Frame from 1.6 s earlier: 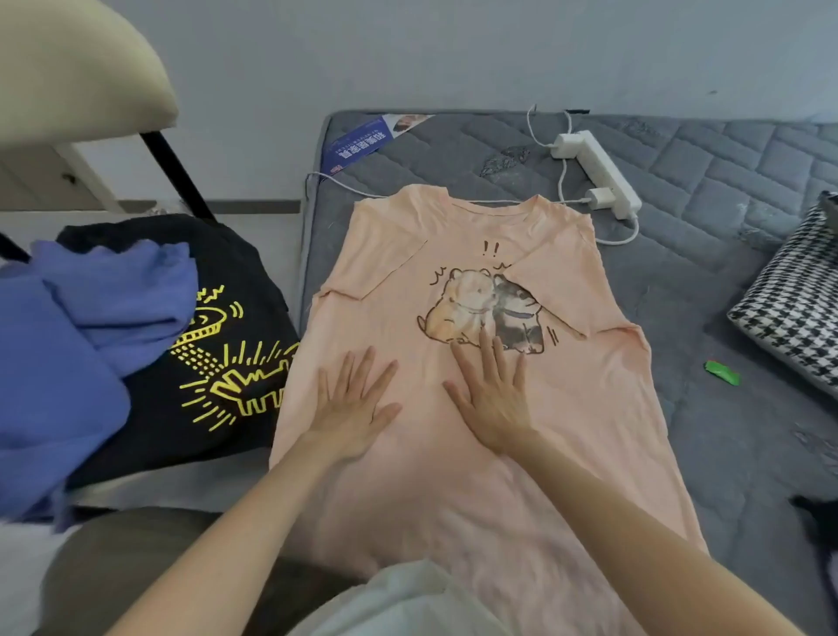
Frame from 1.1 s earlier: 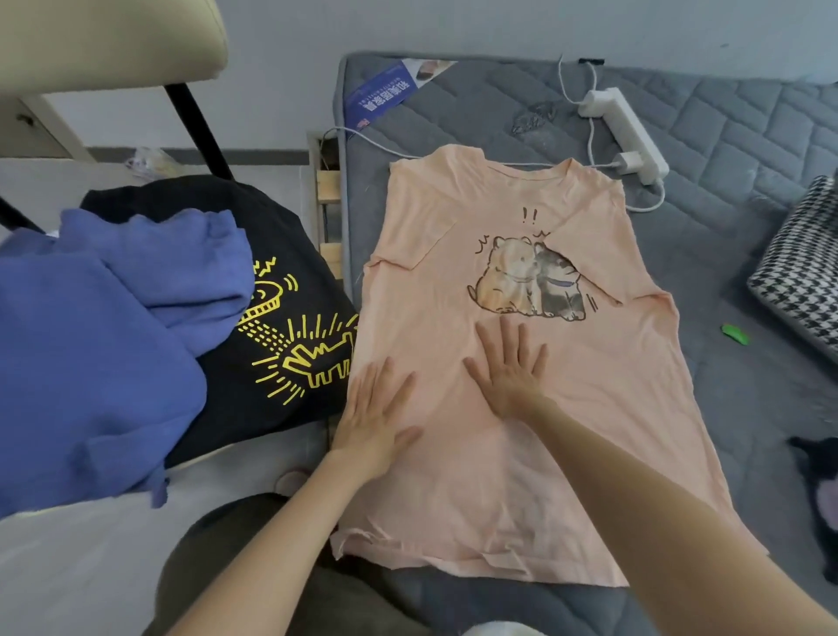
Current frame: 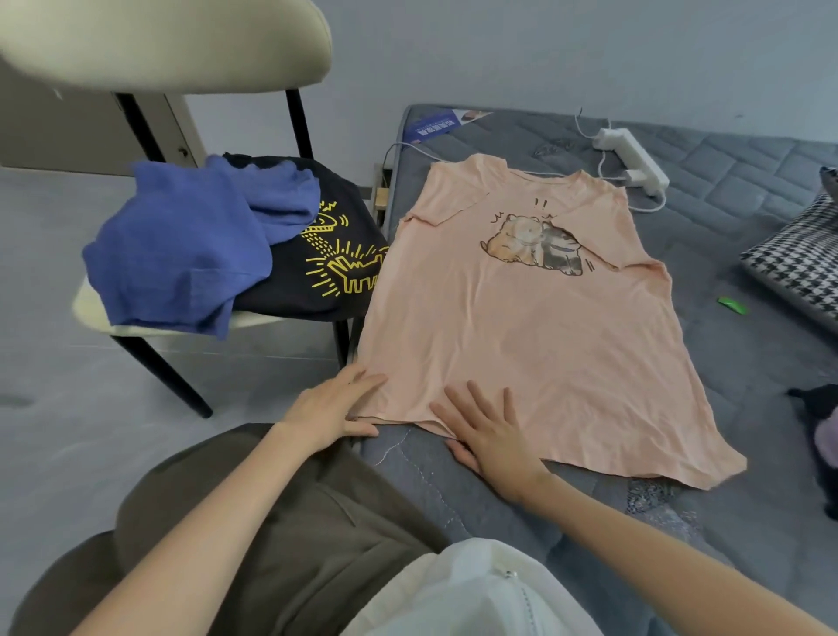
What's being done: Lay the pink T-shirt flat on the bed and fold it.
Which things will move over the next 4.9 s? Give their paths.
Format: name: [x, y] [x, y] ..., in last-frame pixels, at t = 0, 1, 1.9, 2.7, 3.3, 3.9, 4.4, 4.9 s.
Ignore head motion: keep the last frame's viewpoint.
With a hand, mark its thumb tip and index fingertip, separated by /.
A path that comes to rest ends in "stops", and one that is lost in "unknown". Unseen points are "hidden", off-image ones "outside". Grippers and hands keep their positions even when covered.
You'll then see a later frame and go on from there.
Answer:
pink T-shirt: [524, 321] [528, 322] [525, 316] [524, 315] [532, 304] [537, 280] [528, 268] [520, 259]
left hand: [379, 426]/[384, 371] [379, 406]/[375, 404] [402, 446]/[412, 418] [375, 395]/[392, 391] [372, 362]/[378, 370] [375, 278]/[394, 256] [407, 205]/[417, 206] [423, 186]/[427, 193]
right hand: [447, 442]/[439, 404] [458, 429]/[444, 420] [505, 435]/[493, 429] [568, 474]/[549, 459] [706, 471]/[678, 453] [678, 327]/[676, 343] [667, 259]/[652, 260] [640, 239]/[630, 238]

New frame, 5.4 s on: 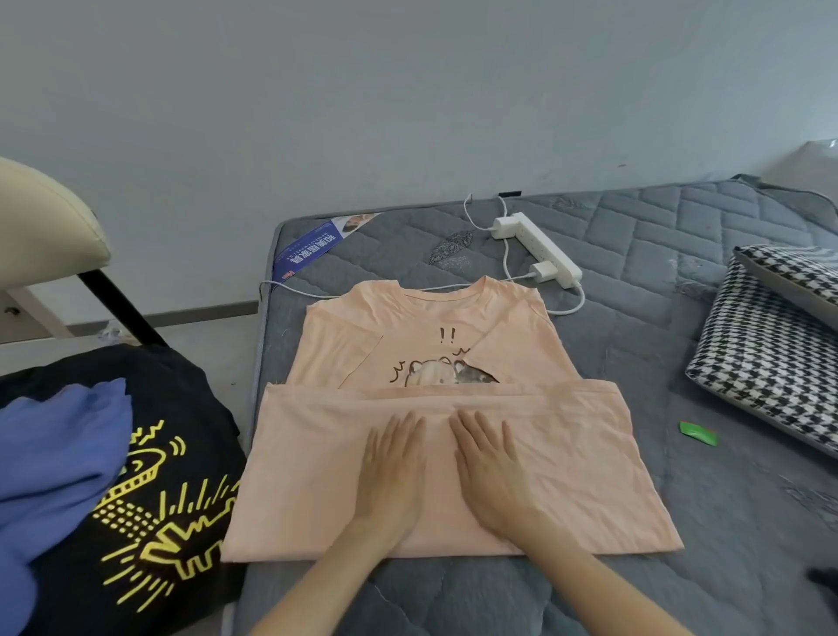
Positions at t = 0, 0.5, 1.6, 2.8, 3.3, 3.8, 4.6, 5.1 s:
pink T-shirt: [445, 430] [445, 430] [445, 430] [450, 434] [464, 548] outside outside [447, 520]
left hand: [416, 446]/[418, 406] [324, 425]/[308, 389] [312, 506]/[291, 463] [318, 545]/[336, 526] [299, 626]/outside outside [260, 549]/[272, 514] [284, 429]/[296, 424]
right hand: [461, 446]/[454, 411] [551, 419]/[559, 391] [580, 491]/[587, 452] [582, 550]/[569, 529] [651, 620]/outside outside [672, 528]/[655, 521] [599, 419]/[584, 418]

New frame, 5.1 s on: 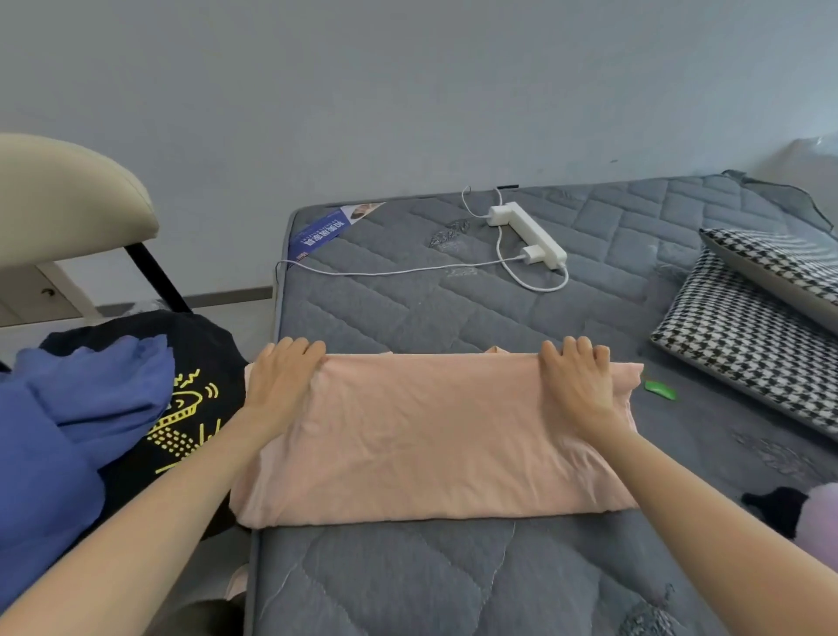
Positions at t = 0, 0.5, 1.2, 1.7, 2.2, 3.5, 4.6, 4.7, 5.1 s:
left hand: [302, 369]/[312, 366] [315, 360]/[326, 358] [414, 416]/[408, 383] [379, 416]/[376, 386] [335, 416]/[326, 382] [360, 380]/[351, 350] [327, 451]/[304, 420] [343, 455]/[314, 418] [334, 498]/[343, 449]
right hand: [566, 366]/[554, 366] [540, 361]/[530, 358] [450, 412]/[450, 380] [538, 408]/[549, 379] [417, 422]/[415, 389] [511, 385]/[500, 362] [537, 439]/[545, 408] [530, 443]/[536, 409] [500, 512]/[481, 471]

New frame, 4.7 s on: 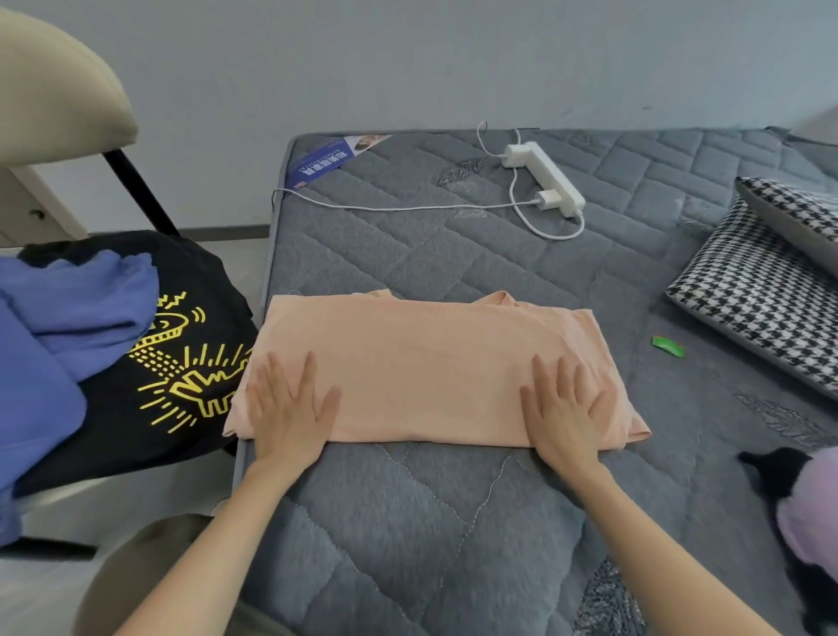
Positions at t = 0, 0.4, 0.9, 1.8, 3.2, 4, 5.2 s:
pink T-shirt: [435, 371] [436, 373] [436, 398] [438, 401] [508, 389] stops
left hand: [332, 387]/[303, 348] [321, 428]/[332, 380] [303, 476]/[337, 432] [249, 443]/[238, 430] [426, 317]/[430, 322] [397, 377]/[379, 356] [393, 355]/[394, 347]
right hand: [527, 388]/[537, 355] [489, 453]/[474, 412] [536, 456]/[497, 418] [278, 514]/[275, 473] [475, 406]/[486, 423] [502, 406]/[512, 419] [496, 352]/[490, 334]

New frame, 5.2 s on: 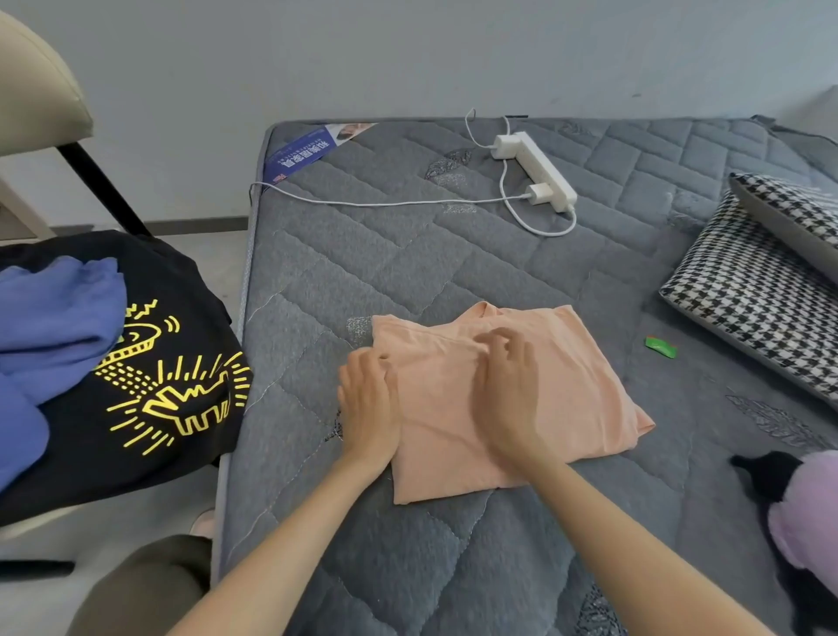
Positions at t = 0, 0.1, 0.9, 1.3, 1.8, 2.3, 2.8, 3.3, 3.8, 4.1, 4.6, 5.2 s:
left hand: [383, 367]/[385, 358] [397, 383]/[407, 363] [414, 497]/[406, 463] [411, 491]/[398, 490] [407, 485]/[392, 490] [407, 496]/[396, 499] [405, 497]/[393, 502] [399, 510]/[389, 517] [392, 446]/[394, 405] [426, 455]/[411, 405] [476, 478]/[452, 414] [386, 369]/[368, 343]
right hand: [491, 361]/[484, 341] [454, 397]/[442, 367] [402, 345]/[410, 319] [393, 333]/[400, 332] [392, 330]/[399, 332] [398, 340]/[397, 332] [376, 355]/[385, 369] [381, 341]/[383, 356] [426, 430]/[425, 390] [492, 404]/[490, 371] [509, 380]/[501, 381] [386, 529]/[395, 466]

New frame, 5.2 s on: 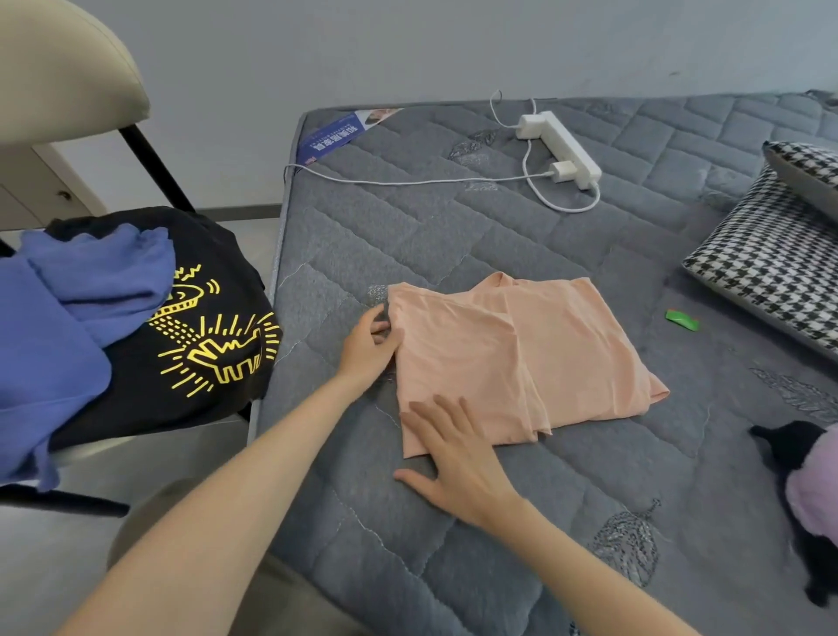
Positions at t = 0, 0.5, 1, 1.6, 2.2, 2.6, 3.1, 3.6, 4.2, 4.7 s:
pink T-shirt: [513, 361] [513, 357] [507, 359] [426, 380] [465, 361] stops
left hand: [402, 329]/[386, 306] [407, 306]/[407, 314] [387, 309]/[390, 313] [285, 273]/[287, 289] [451, 295]/[458, 292] [436, 346]/[417, 307] [455, 412]/[394, 328] [458, 417]/[394, 327] [463, 423]/[398, 332] [471, 427]/[408, 333]
right hand: [396, 468]/[407, 416] [396, 450]/[410, 407] [423, 443]/[420, 413] [397, 403]/[397, 455] [570, 385]/[569, 377] [474, 373]/[468, 339] [452, 345]/[428, 317] [449, 353]/[429, 328] [481, 299]/[489, 272] [464, 302]/[466, 275]

